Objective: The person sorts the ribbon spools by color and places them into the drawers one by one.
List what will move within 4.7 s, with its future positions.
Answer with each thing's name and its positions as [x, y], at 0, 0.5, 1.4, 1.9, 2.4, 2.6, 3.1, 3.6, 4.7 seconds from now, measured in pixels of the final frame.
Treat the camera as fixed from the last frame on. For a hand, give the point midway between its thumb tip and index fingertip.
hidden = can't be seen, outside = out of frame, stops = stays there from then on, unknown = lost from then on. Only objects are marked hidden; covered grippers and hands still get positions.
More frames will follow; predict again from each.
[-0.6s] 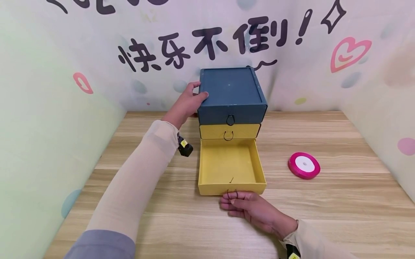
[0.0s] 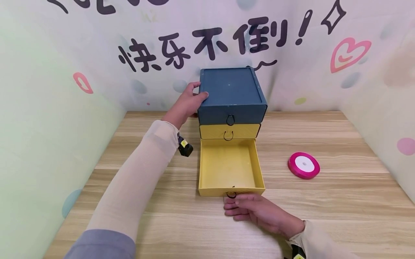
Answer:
pink ribbon spool: [303, 165] [303, 165] [303, 165] [303, 165] [303, 165] [303, 165] [303, 164] [304, 164] [291, 155]
right hand: [229, 203] [249, 197] [292, 175] [300, 168] [300, 166] [299, 165] [297, 164] [296, 165] [286, 157]

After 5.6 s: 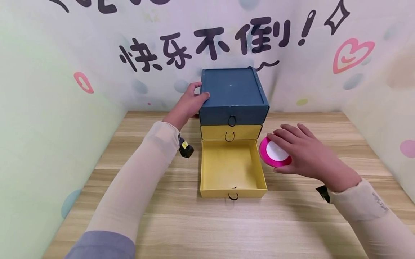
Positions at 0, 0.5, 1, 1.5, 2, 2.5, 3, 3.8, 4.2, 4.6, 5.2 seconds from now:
pink ribbon spool: [276, 152] [262, 151] [253, 153] [247, 155] [240, 160] [236, 163] [232, 165] stops
right hand: [272, 155] [257, 154] [249, 157] [243, 160] [236, 164] [232, 167] [228, 168] [226, 169] unknown

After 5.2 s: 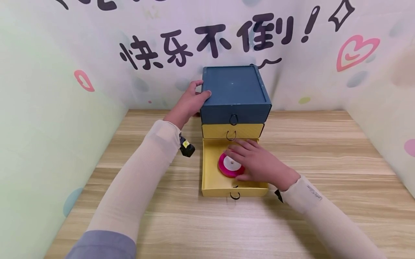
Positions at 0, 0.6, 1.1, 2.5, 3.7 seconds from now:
yellow drawer with black loop handle: [234, 170] [234, 170] [233, 167] [231, 151] hidden
pink ribbon spool: [231, 164] [231, 164] [231, 161] [230, 145] hidden
right hand: [230, 167] [231, 174] [228, 174] [227, 148] unknown

